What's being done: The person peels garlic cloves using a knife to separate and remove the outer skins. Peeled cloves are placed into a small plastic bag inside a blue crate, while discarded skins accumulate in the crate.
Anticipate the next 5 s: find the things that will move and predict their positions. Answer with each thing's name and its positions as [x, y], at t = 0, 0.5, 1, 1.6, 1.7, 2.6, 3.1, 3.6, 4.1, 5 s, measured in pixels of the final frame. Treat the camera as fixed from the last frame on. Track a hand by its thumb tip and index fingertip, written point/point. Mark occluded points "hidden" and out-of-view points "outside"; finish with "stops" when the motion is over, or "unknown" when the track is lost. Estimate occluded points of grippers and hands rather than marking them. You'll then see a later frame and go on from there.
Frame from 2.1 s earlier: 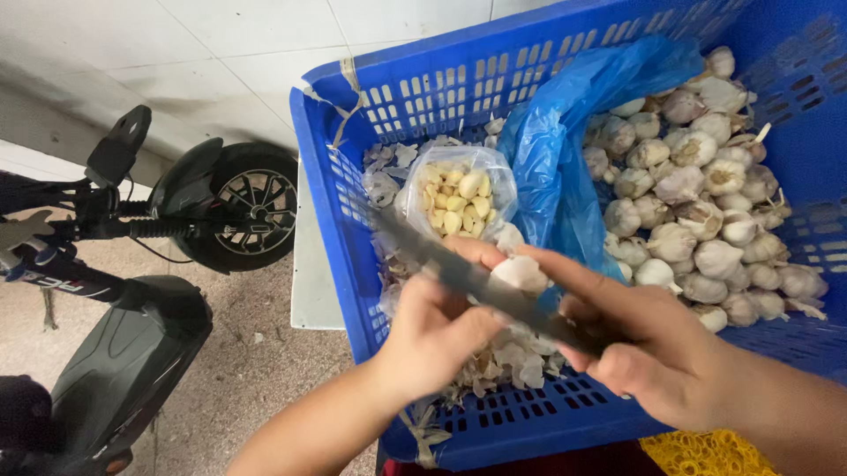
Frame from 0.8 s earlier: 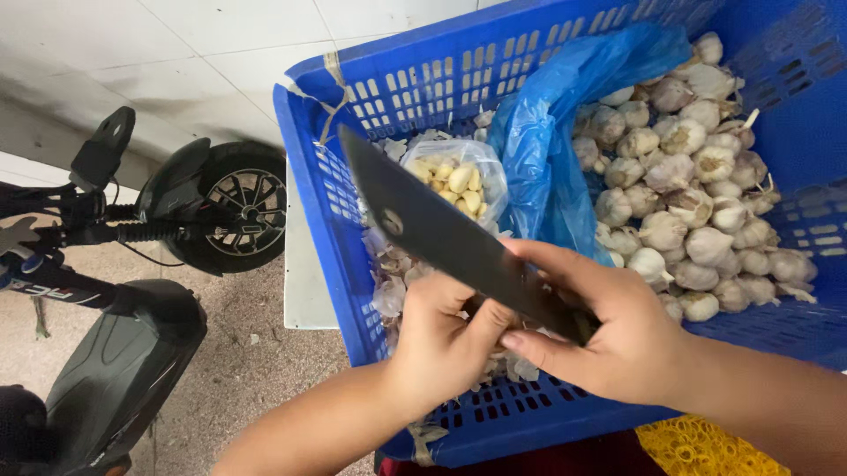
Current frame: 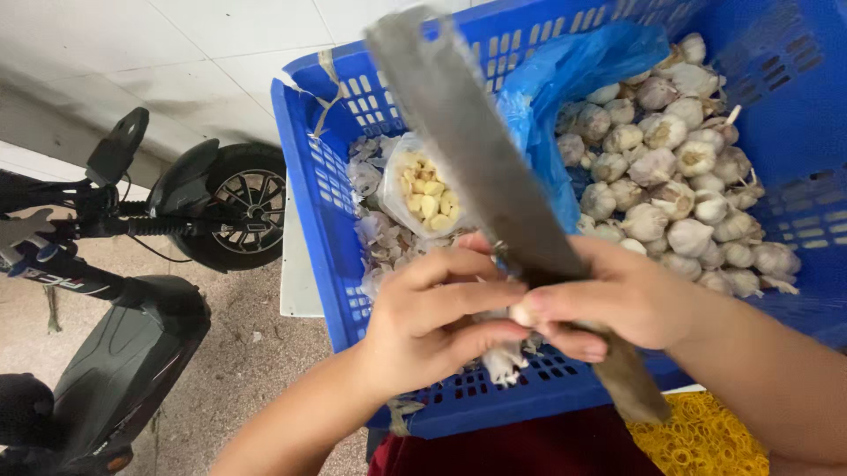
dark steel cleaver: [510, 212] [431, 276] [416, 288] [434, 255] [427, 267] [431, 327] [432, 292] [454, 283] [441, 309] [458, 291]
partly split garlic bulb: [500, 324] [455, 351] [451, 375] [420, 358] [431, 364] [461, 364] [474, 347] [436, 349] [466, 358] [478, 344]
small garlic clove: [524, 313] [451, 288] [447, 303] [390, 286] [418, 295] [461, 286] [442, 288] [424, 290] hidden hidden
left hand: [521, 337]/[521, 292] [453, 297]/[443, 279] [452, 321]/[441, 306] [403, 302]/[392, 275] [430, 309]/[418, 281] [456, 329]/[448, 276] [456, 310]/[464, 285] [437, 302]/[419, 264] [477, 301]/[466, 298] [481, 307]/[477, 279]
right hand: [530, 304]/[474, 270] [539, 327]/[467, 270] [523, 343]/[458, 289] [534, 341]/[481, 257] [525, 340]/[482, 260] [491, 381]/[454, 272] [529, 332]/[487, 270] [534, 308]/[489, 275] [524, 351]/[492, 272] [547, 335]/[505, 268]

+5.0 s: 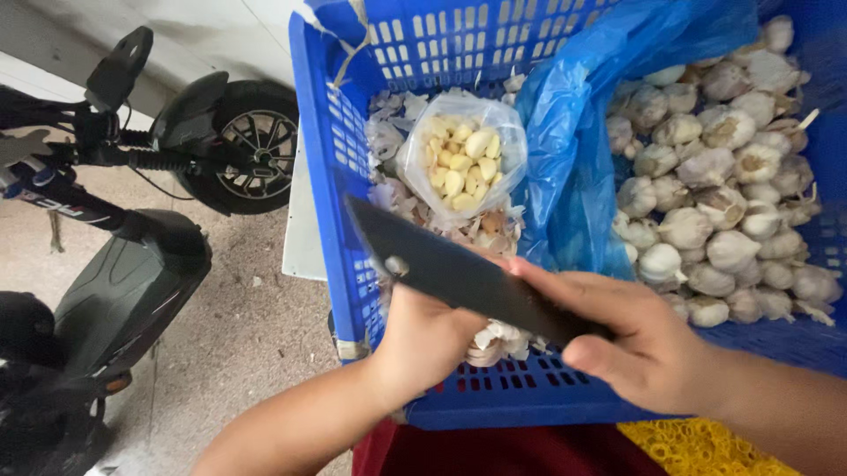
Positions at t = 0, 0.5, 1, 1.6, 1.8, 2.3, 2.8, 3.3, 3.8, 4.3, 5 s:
dark steel cleaver: [476, 284] [510, 251] [488, 273] [494, 258] [479, 273] [465, 301] [488, 296] [504, 265] [567, 302] [468, 315] [544, 288]
partly split garlic bulb: [490, 342] [475, 341] [479, 341] [434, 272] [437, 283] [464, 314] [497, 352] [529, 323] [538, 331] [529, 344] [517, 362]
slender garlic clove: hidden hidden hidden hidden hidden hidden hidden hidden hidden [504, 251] [546, 322]
left hand: [497, 302]/[497, 271] [481, 284]/[495, 260] [499, 300]/[504, 283] [414, 180]/[422, 161] [417, 203]/[450, 191] [457, 327]/[461, 275] [509, 374]/[489, 359] [481, 365]/[468, 322] [525, 345]/[520, 316] [490, 252]/[509, 255] [541, 329]/[539, 324]
right hand: [574, 347]/[533, 264] [609, 319]/[539, 260] [583, 341]/[532, 263] [580, 320]/[532, 255] [570, 327]/[525, 262] [568, 365]/[519, 260] [545, 364]/[524, 309] [551, 329]/[537, 266] [565, 328]/[535, 270] [530, 390]/[529, 250] [569, 345]/[544, 259]

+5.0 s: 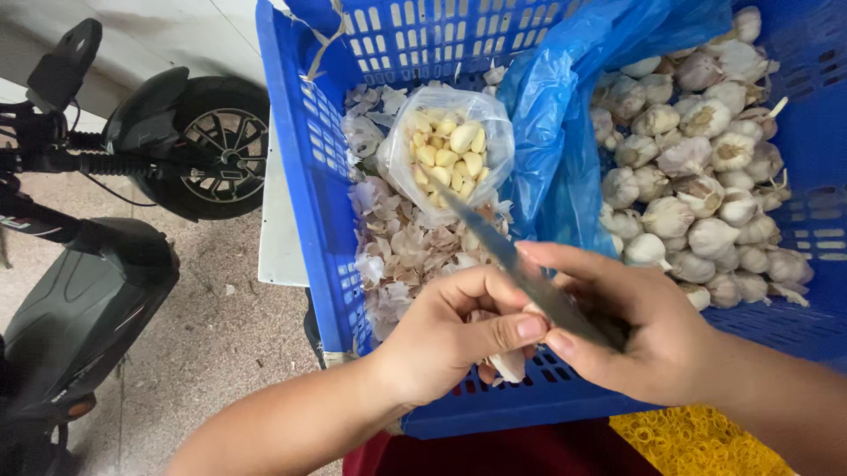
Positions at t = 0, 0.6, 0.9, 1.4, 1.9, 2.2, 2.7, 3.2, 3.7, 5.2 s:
dark steel cleaver: [529, 280] [502, 261] [477, 334] [457, 338] [473, 287] [519, 244] [479, 297] [475, 290] [455, 324] [474, 335]
partly split garlic bulb: [506, 357] [480, 334] hidden hidden hidden hidden [462, 325] [480, 340] hidden hidden
slender garlic clove: [533, 315] [492, 281] [495, 283] [497, 287] [498, 291] [499, 294] [477, 252] hidden hidden hidden
left hand: [529, 323]/[526, 317] [494, 295]/[487, 269] [484, 331]/[471, 287] [488, 344]/[511, 327] [505, 320]/[505, 284] [494, 305]/[486, 284] [474, 283]/[484, 273] [483, 307]/[495, 266] [480, 317]/[495, 262] [402, 344]/[455, 294]
right hand: [556, 337]/[528, 251] [597, 328]/[526, 253] [577, 374]/[513, 270] [564, 383]/[517, 292] [585, 353]/[532, 282] [596, 323]/[543, 253] [593, 352]/[529, 260] [578, 351]/[535, 263] [558, 379]/[515, 273] [577, 374]/[517, 277]

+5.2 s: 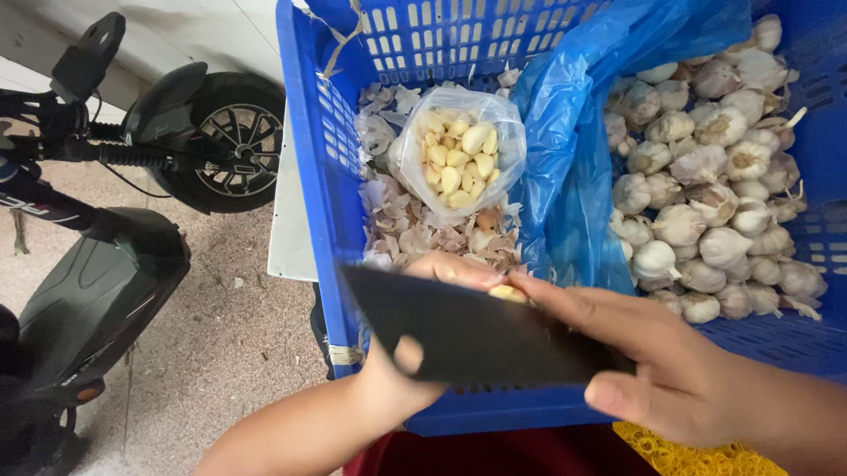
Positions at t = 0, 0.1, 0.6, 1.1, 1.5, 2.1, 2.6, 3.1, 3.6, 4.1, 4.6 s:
dark steel cleaver: [487, 337] [477, 339] [484, 314] [583, 212] [473, 343] [540, 259] [501, 304] [556, 219] [492, 299] [469, 388] [458, 383]
clear bag of peeled garlic: [458, 152] [458, 152] [458, 152] [458, 152] [458, 152] [458, 152] [458, 152] [458, 152] [458, 152] [472, 137] [473, 144]
partly split garlic bulb: hidden hidden hidden [474, 316] [469, 317] [460, 319] [481, 347] [448, 268] [444, 252] hidden hidden
curved garlic clove: [507, 294] [508, 295] [503, 278] [486, 262] [504, 290] [468, 263] hidden hidden hidden hidden hidden
left hand: [418, 343]/[471, 295] [492, 324]/[489, 294] [483, 294]/[496, 272] [480, 286]/[488, 244] [507, 328]/[500, 272] [464, 272]/[473, 245] [502, 311]/[513, 275] [434, 229]/[422, 173] [404, 243]/[447, 220] [431, 135]/[429, 129] [442, 144]/[431, 137]
right hand: [592, 380]/[532, 280] [581, 382]/[529, 282] [591, 363]/[535, 276] [646, 310]/[578, 299] [573, 384]/[528, 275] [622, 315]/[565, 253] [614, 352]/[541, 282] [638, 308]/[569, 240] [570, 352]/[520, 282] [590, 409]/[493, 308] [567, 414]/[492, 304]

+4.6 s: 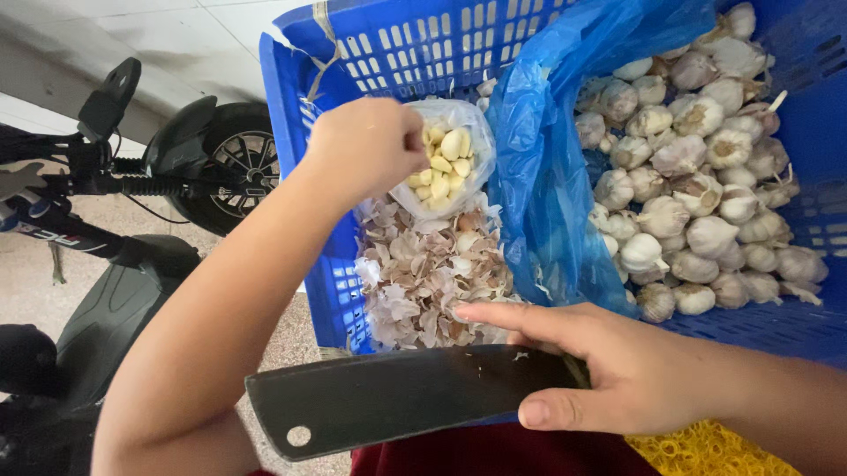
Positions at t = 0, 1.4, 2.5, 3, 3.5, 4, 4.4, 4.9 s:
dark steel cleaver: [423, 389] [445, 109] [504, 77] [543, 77] [437, 101] [490, 105] [498, 211] [453, 202]
clear bag of peeled garlic: [446, 159] [430, 165] [441, 149] [451, 150] [434, 157] [420, 156] stops
partly split garlic bulb: hidden hidden hidden hidden hidden [385, 250] [420, 268] [456, 270]
left hand: [416, 161]/[406, 155] [374, 265]/[372, 259] [390, 161]/[423, 144] [381, 154]/[403, 152] [417, 199]/[395, 104] [373, 251]/[393, 212] [402, 284]/[415, 234] [438, 307]/[422, 270]
right hand: [520, 413]/[461, 312] [488, 159]/[471, 103] [503, 132]/[509, 41] [519, 122]/[517, 27] [462, 170]/[464, 36] [469, 113]/[444, 109] [475, 229]/[455, 159] [465, 298]/[444, 226]

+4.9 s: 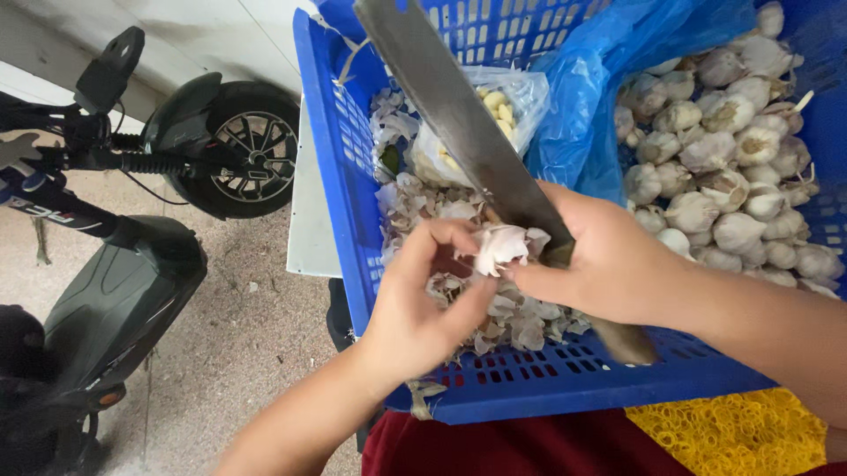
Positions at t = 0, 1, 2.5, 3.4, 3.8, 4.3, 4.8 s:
dark steel cleaver: [503, 178] [565, 148] [530, 196] [471, 209] [431, 246] [407, 307] [435, 217]
partly split garlic bulb: [506, 249] [546, 228] [555, 269] hidden hidden hidden hidden
plump garlic clove: hidden hidden [427, 241] [468, 266] [464, 260] [458, 251] [456, 270]
left hand: [486, 286]/[473, 246] [508, 343]/[478, 307] [395, 230]/[450, 213] [466, 279]/[472, 265] [441, 252]/[458, 224] [443, 265]/[477, 238] [435, 260]/[471, 229]
right hand: [512, 278]/[490, 204] [575, 252]/[558, 193] [572, 303]/[580, 253] [531, 284]/[508, 217] [532, 308]/[503, 210] [511, 348]/[478, 236] [559, 285]/[484, 269]

